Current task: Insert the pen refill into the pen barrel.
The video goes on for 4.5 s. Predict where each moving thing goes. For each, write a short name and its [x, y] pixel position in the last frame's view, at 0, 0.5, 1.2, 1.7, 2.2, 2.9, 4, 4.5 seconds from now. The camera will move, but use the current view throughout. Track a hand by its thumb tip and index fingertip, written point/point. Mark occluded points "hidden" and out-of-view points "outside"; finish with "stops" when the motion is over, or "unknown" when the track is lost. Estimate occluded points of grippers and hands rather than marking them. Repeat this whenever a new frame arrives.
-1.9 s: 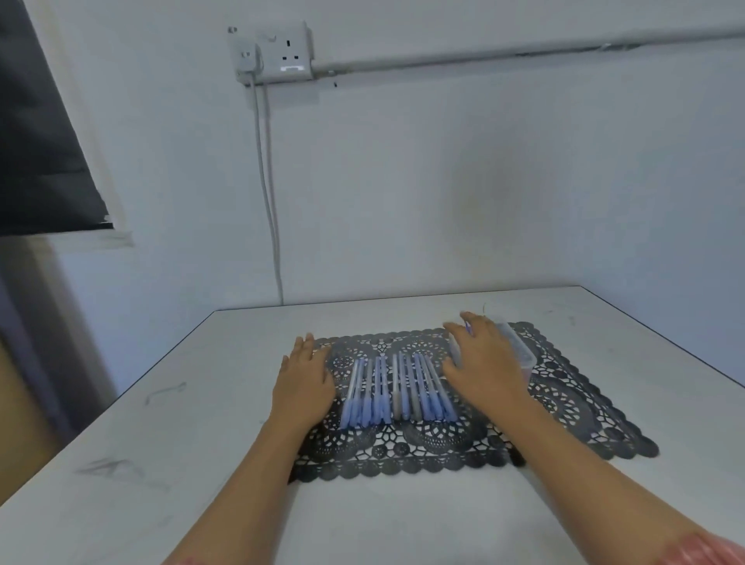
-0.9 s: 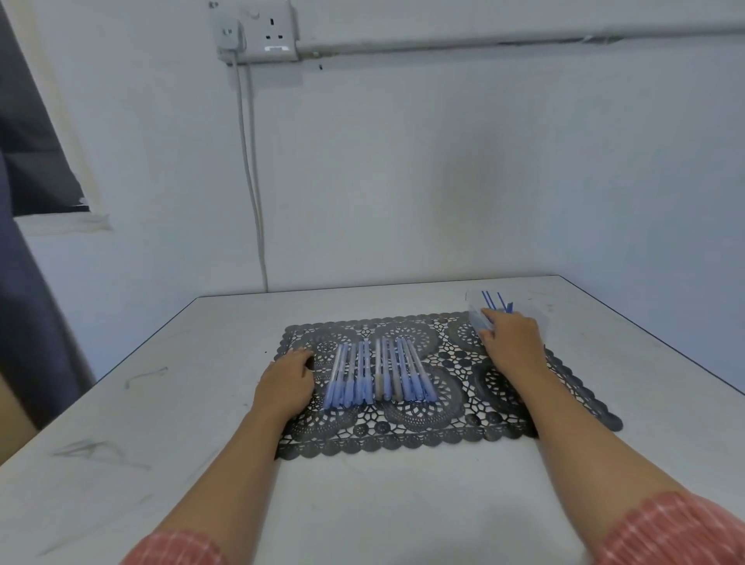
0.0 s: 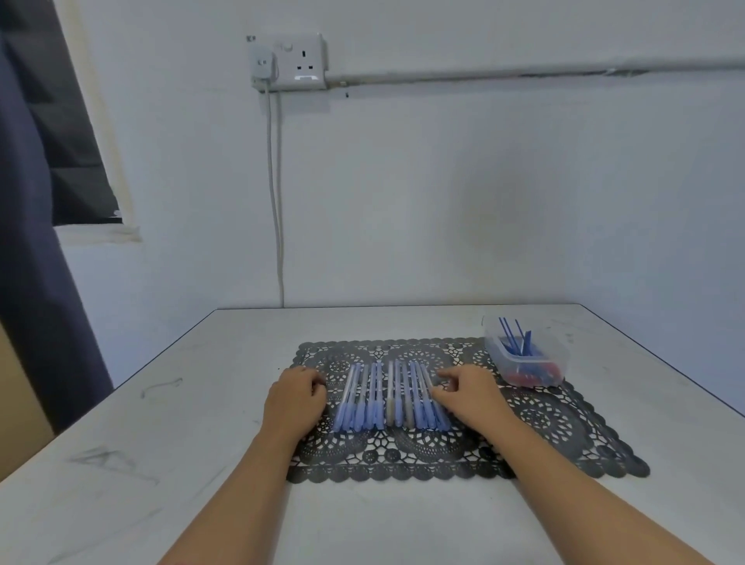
light blue capped pen: [436, 398] [439, 398] [414, 361] [390, 367] [392, 366] [388, 367] stops
left hand: [316, 380]/[326, 381] [320, 376]/[328, 374] [415, 384]/[410, 365] [391, 369]/[387, 371] [386, 361]/[368, 393] [384, 365]/[368, 380] [388, 365]/[376, 380] [390, 367]/[376, 380]
right hand: [428, 384]/[432, 363] [433, 396]/[435, 396] [413, 364]/[428, 324] [422, 359]/[417, 364] [421, 364]/[412, 349] [421, 369]/[414, 364] stops

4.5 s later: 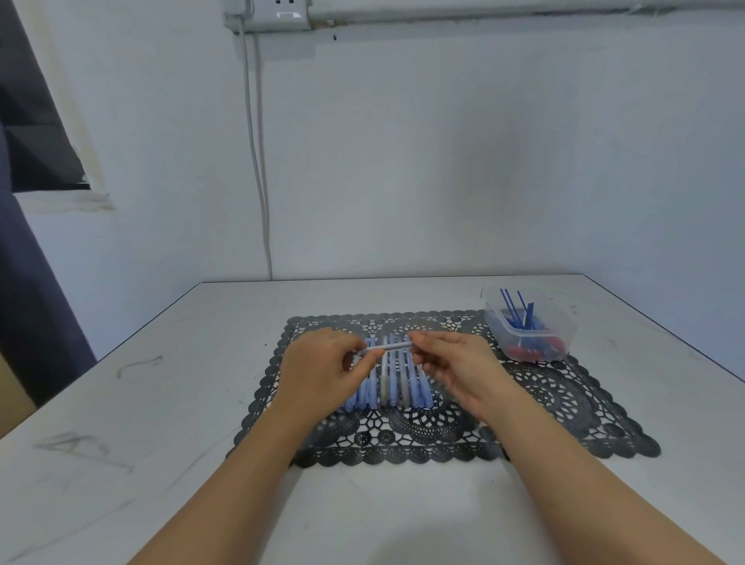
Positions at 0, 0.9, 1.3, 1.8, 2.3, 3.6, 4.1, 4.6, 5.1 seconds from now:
light blue capped pen: [380, 348] [372, 343] [372, 343] [368, 337] [367, 337] [367, 341] [363, 340] stops
thin dark pen refill: hidden hidden hidden hidden hidden [407, 341] [426, 335] [462, 347] [459, 369]
left hand: [383, 344]/[368, 358] [376, 343]/[361, 346] [377, 342]/[363, 346] [372, 337]/[360, 337] [368, 337]/[355, 337] [373, 343]/[360, 343] [371, 341]/[357, 342] [371, 341]/[355, 346] [367, 338]/[354, 340]
right hand: [414, 342]/[408, 339] [428, 342]/[410, 334] [424, 340]/[407, 337] [459, 313]/[449, 282] [443, 355]/[439, 353] [413, 340]/[401, 325] [449, 334]/[430, 325] [478, 344]/[457, 350] [485, 365]/[457, 370]

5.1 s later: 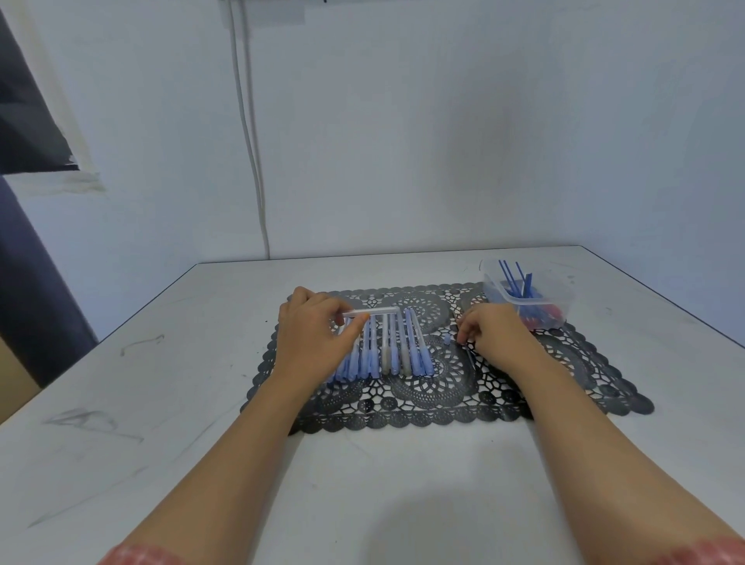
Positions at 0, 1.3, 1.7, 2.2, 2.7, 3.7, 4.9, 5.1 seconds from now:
light blue capped pen: [361, 312] [357, 299] [357, 300] [358, 301] [355, 301] [359, 298] [376, 304] [376, 305]
thin blue pen refill: hidden [512, 276] [512, 276] [521, 273] [505, 242] [412, 290] [412, 296] [412, 298]
left hand: [367, 310]/[355, 312] [351, 305]/[352, 296] [350, 305]/[351, 295] [354, 306]/[351, 298] [349, 306]/[349, 297] [351, 302]/[352, 293] [367, 307]/[366, 295] [368, 308]/[367, 298]
right hand: [485, 334]/[456, 340] [523, 264]/[516, 270] [523, 287]/[530, 287] [525, 288]/[524, 287] [512, 250]/[502, 234] [478, 338]/[420, 290] [470, 334]/[420, 289] [470, 331]/[420, 289]

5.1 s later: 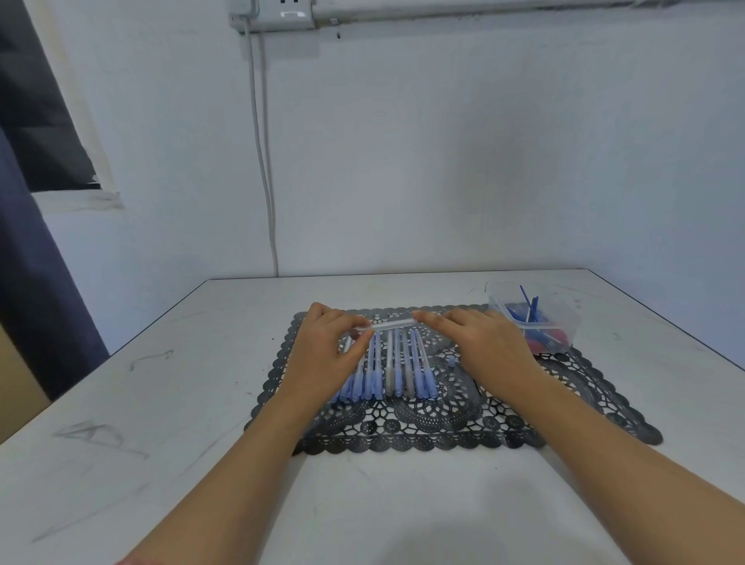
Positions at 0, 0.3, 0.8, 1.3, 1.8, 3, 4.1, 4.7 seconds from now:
small blue pen end cap: [452, 361] [452, 361] [452, 361] [452, 361] hidden [446, 354] [426, 328] [428, 336]
thin blue pen refill: [417, 319] [420, 323] [426, 322] [421, 327] [396, 333] hidden hidden hidden
left hand: [373, 329]/[372, 319] [375, 331]/[374, 321] [374, 333]/[376, 320] [381, 340]/[377, 326] [382, 340]/[380, 330] [368, 335]/[367, 322] [374, 335]/[375, 329] [381, 341]/[383, 332]
right hand: [474, 354]/[425, 310] [472, 356]/[427, 318] [448, 329]/[440, 315] [438, 330]/[444, 323] [456, 352]/[416, 322] [436, 351]/[434, 339] [435, 334]/[426, 321] [433, 332]/[422, 323]

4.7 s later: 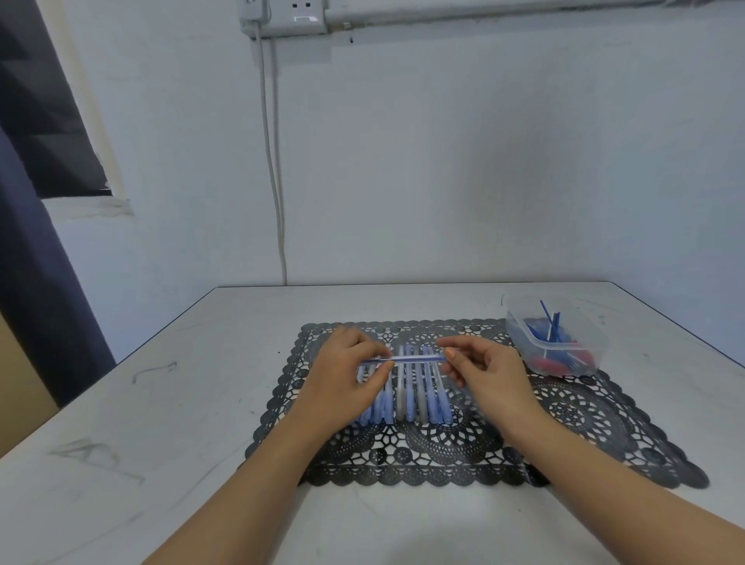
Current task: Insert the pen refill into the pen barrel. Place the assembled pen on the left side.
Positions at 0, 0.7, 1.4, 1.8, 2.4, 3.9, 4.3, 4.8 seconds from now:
light blue capped pen: [398, 359] [403, 353] [404, 353] [403, 351] [402, 349] [282, 337] [289, 354] [287, 359]
left hand: [392, 360]/[395, 351] [392, 355]/[394, 348] [394, 357]/[394, 347] [393, 355]/[394, 345] [395, 351]/[391, 342] [283, 344]/[275, 340] [280, 366]/[285, 371] [274, 382]/[267, 378]
right hand: [448, 352]/[437, 342] [447, 340]/[441, 360] [449, 339]/[445, 357] [447, 339]/[445, 353] [445, 342]/[443, 347] [444, 379]/[431, 379] stops

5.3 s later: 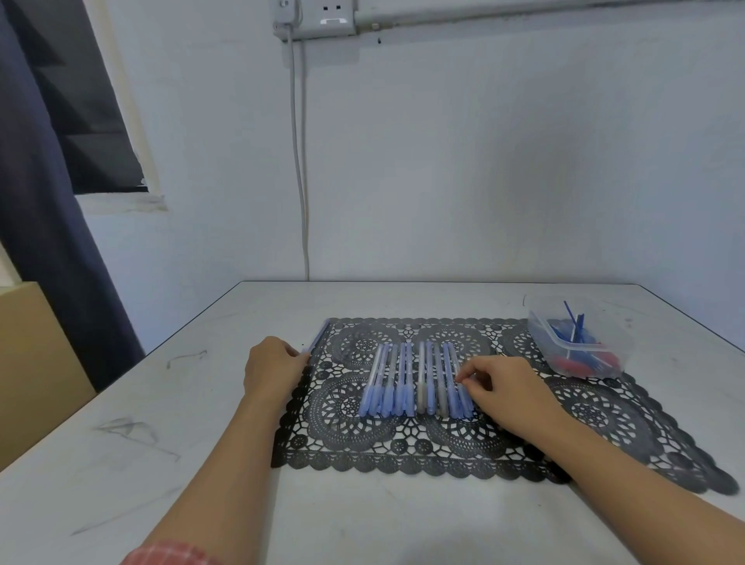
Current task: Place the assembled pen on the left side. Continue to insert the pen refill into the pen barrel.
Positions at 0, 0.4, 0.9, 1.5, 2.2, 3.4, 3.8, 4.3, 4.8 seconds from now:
light blue capped pen: [461, 382] [461, 382] [461, 382] [462, 382] [469, 339] hidden hidden hidden hidden
light blue capped pen: [431, 380] [431, 380] [431, 380] [431, 380] [431, 380] [431, 380] [431, 380] [428, 360] [426, 346]
left hand: [307, 350]/[303, 361] [294, 354]/[303, 364] [293, 360]/[300, 372] [306, 352]/[303, 353] [332, 319]/[327, 321] [456, 410]/[452, 388] [455, 407]/[454, 377] [429, 361]/[434, 350] [392, 337]/[399, 331]
right hand: [466, 378]/[453, 379] [468, 380]/[454, 382] [459, 377]/[455, 381] [454, 381]/[451, 364] [474, 350]/[477, 323] [484, 360]/[463, 350] [466, 382]/[454, 374] [466, 380]/[454, 375] [472, 354]/[477, 311]

